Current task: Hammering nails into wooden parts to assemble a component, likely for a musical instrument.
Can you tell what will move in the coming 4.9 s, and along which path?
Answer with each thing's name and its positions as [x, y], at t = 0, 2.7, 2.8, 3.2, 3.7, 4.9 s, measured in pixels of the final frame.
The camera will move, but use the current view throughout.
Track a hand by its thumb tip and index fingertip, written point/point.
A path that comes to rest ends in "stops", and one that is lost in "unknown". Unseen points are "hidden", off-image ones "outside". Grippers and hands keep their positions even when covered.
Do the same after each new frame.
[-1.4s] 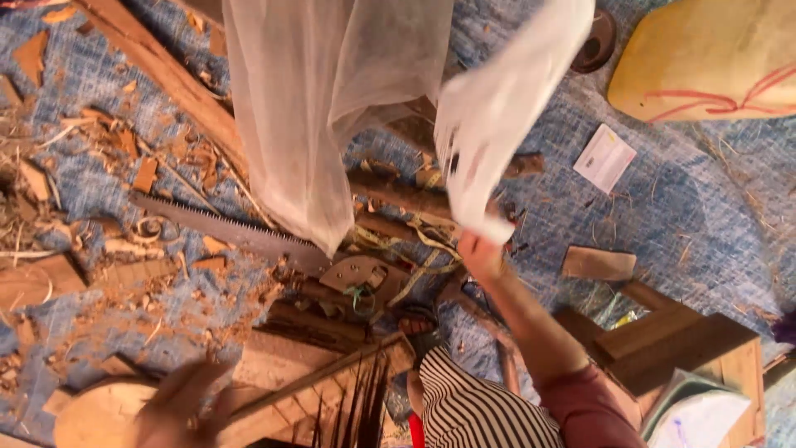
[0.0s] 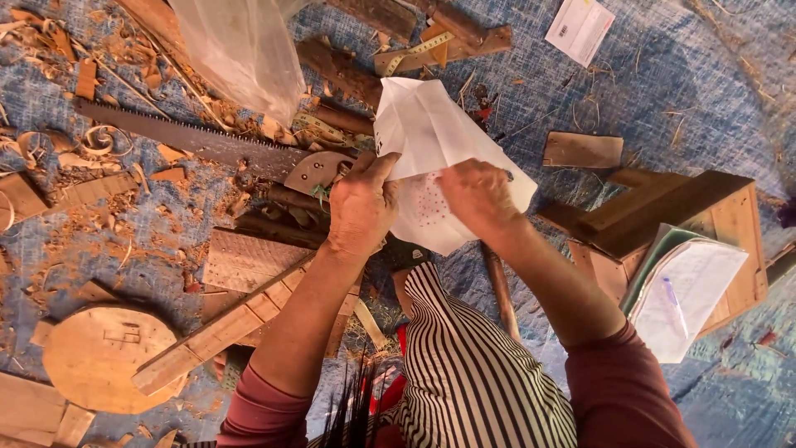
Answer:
white printed plastic bag: [442, 162] hidden hidden [542, 11] stops
stack of round wooden discs: [114, 358] [114, 358] [114, 358] [114, 358] [114, 358] [114, 444]
flat pointed wood piece: hidden hidden [185, 340] [185, 340] [183, 399] [198, 417]
left hand: [392, 175]/[398, 158] outside outside/[326, 443] [240, 374]/[221, 378] [191, 348]/[192, 347] [176, 447]/[182, 429]

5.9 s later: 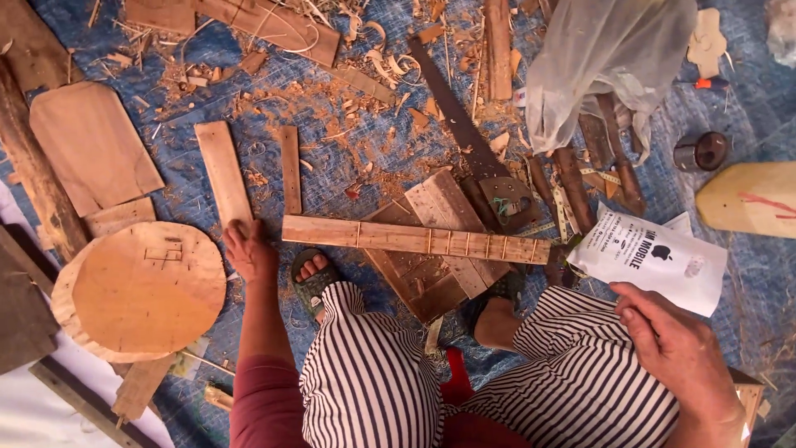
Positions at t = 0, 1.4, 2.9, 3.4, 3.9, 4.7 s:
fretted wooden instrument neck: [417, 240] [417, 240] [417, 240] [436, 252] [472, 148] [498, 137]
left hand: [259, 242]/[263, 228] [375, 33]/[386, 28] [383, 81]/[382, 86] [278, 234]/[270, 231] [299, 95]/[296, 101] [468, 220]/[471, 217]
right hand: [629, 316]/[619, 286] [613, 266]/[604, 248] [575, 249]/[565, 233] [541, 273]/[537, 254] [576, 168]/[576, 153] [551, 312]/[554, 293]

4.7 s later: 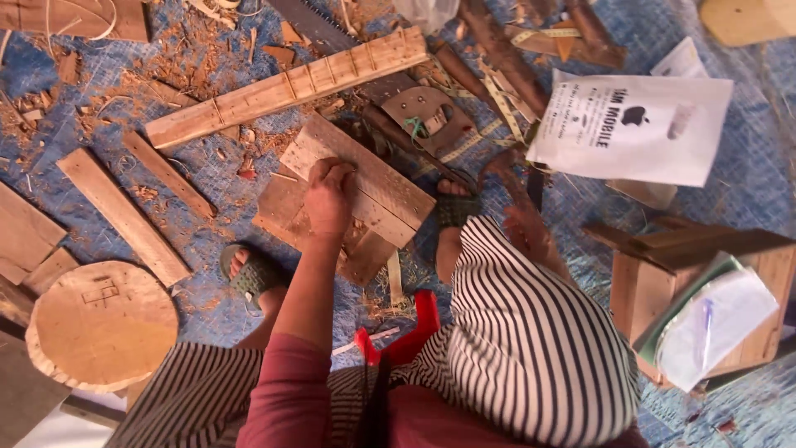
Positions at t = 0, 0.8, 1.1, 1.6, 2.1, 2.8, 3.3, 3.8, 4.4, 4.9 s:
low wooden work block: [348, 202] [348, 202] [348, 202] [348, 202] [348, 202] [348, 202] [353, 196] [267, 208] [267, 213] [258, 208]
claw hammer: [516, 197] [516, 197] [537, 197] [523, 216] [469, 203] [489, 210] [458, 210] [402, 208] [445, 203] [445, 203]
left hand: [352, 175]/[352, 171] [340, 172]/[338, 168] [353, 170]/[350, 167] [372, 179]/[373, 178] [394, 184]/[395, 182] [277, 185]/[225, 191] [299, 215]/[299, 216] [212, 215]/[206, 223] [242, 214]/[242, 206] [275, 235]/[275, 217]
right hand: [521, 223]/[521, 200] [520, 232]/[524, 213] [522, 217]/[538, 192] [512, 245]/[524, 217] [471, 239]/[476, 204] [479, 241]/[490, 215] [458, 252]/[467, 217] [414, 233]/[408, 204] [472, 193]/[465, 179] [545, 89]/[546, 58]

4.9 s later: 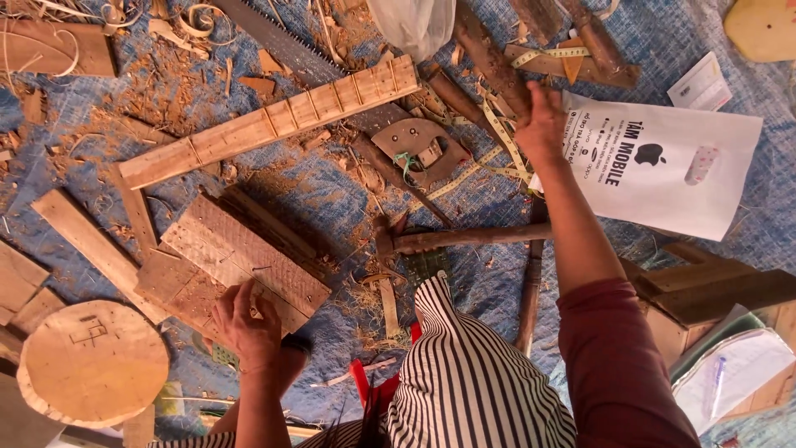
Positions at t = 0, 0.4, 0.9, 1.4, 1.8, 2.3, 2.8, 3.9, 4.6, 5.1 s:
low wooden work block: [234, 271] [234, 271] [241, 277] [239, 293] [261, 288] [271, 308] [262, 331] stops
claw hammer: [429, 239] [429, 239] [429, 239] [429, 239] [429, 239] [429, 239] [452, 301] [469, 289] [538, 253] [516, 266]
long reddish wooden plank: hidden [355, 7] [392, 25] [445, 63] [349, 226] [349, 241] [266, 210] stops
left hand: [255, 295]/[253, 276] [267, 298]/[262, 274] [277, 293]/[273, 286] [272, 298]/[262, 278] [227, 325]/[238, 329] [235, 346]/[241, 351] [220, 328]/[197, 321] [272, 304]/[270, 304] [435, 248]/[431, 248] [454, 235]/[453, 235]
right hand: [529, 109]/[528, 78] [533, 54]/[548, 19] [378, 40]/outside [435, 113]/[425, 33] [453, 306]/[462, 264] [460, 288]/[455, 252] [429, 300]/[418, 272] [479, 306]/[478, 280] [521, 269]/[533, 244] [504, 284]/[517, 259]

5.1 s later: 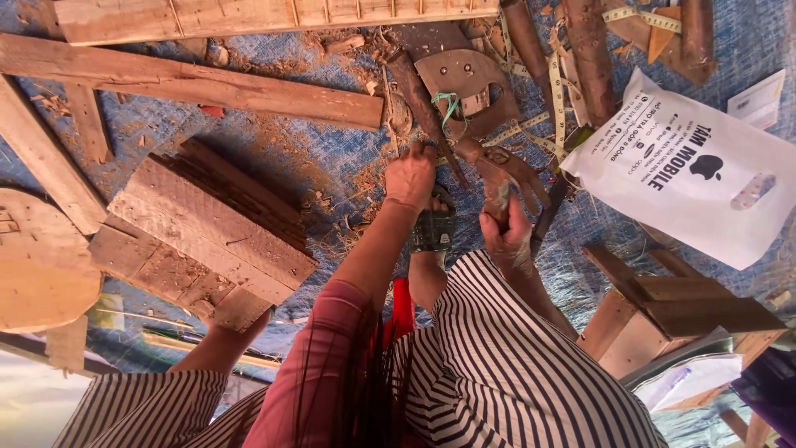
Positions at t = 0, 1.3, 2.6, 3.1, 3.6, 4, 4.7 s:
claw hammer: [498, 193] [413, 166] [429, 156] [418, 163] [409, 170] [409, 156] [404, 160]
long reddish wooden plank: [187, 82] [187, 82] [227, 131] [230, 126] [228, 124] stops
left hand: [429, 157]/[428, 158] [340, 121]/[339, 118] [355, 142]/[353, 137] [369, 147]/[356, 141] [372, 150]/[354, 141] [372, 152]/[354, 143] [370, 145]/[356, 141]
right hand: [480, 213]/[497, 187] [402, 194]/[413, 158] [426, 181]/[438, 144] [407, 195]/[422, 156] [414, 202]/[426, 166] [410, 188]/[421, 156] [409, 191]/[419, 157]

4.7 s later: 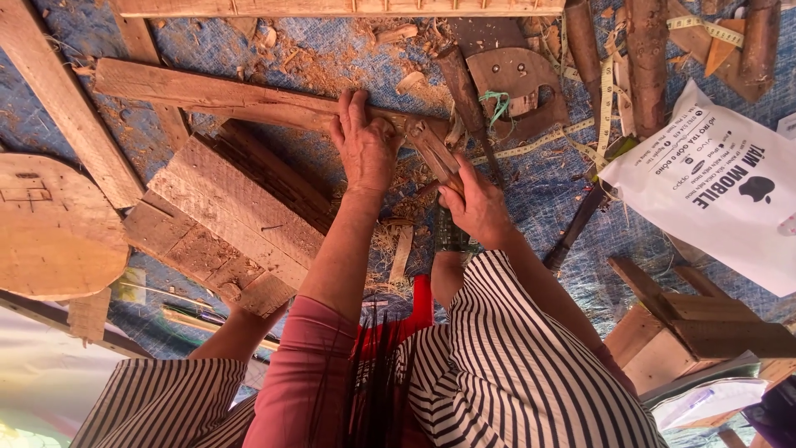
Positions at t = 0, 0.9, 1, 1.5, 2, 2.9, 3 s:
claw hammer: [437, 157] [439, 152] [439, 152] [426, 163] [426, 164] [418, 166] [440, 161]
right hand: [440, 189]/[452, 155] [431, 189]/[446, 152] [434, 185]/[449, 144] [433, 191]/[446, 158] [436, 193]/[447, 158] [429, 192]/[437, 160] [437, 196]/[451, 161]

